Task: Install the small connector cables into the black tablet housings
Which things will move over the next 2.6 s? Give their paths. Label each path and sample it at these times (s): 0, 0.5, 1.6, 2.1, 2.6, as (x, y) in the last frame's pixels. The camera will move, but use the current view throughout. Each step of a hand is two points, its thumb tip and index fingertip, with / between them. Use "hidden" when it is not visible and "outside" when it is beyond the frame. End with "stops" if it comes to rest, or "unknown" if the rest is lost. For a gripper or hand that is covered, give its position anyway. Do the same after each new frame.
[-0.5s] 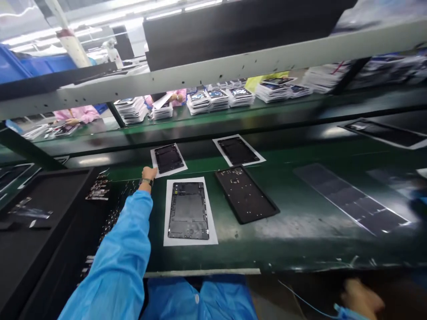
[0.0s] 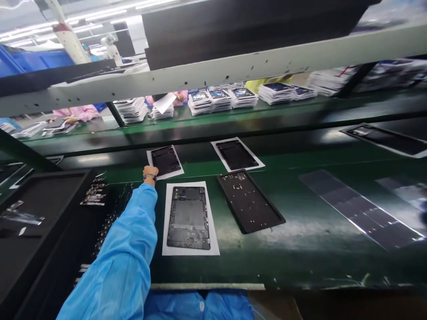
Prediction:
black tablet housing on white sheet: (165, 161) (171, 193) (173, 220) stops
left hand: (159, 163)/(154, 165) (161, 204)/(159, 207) outside unknown

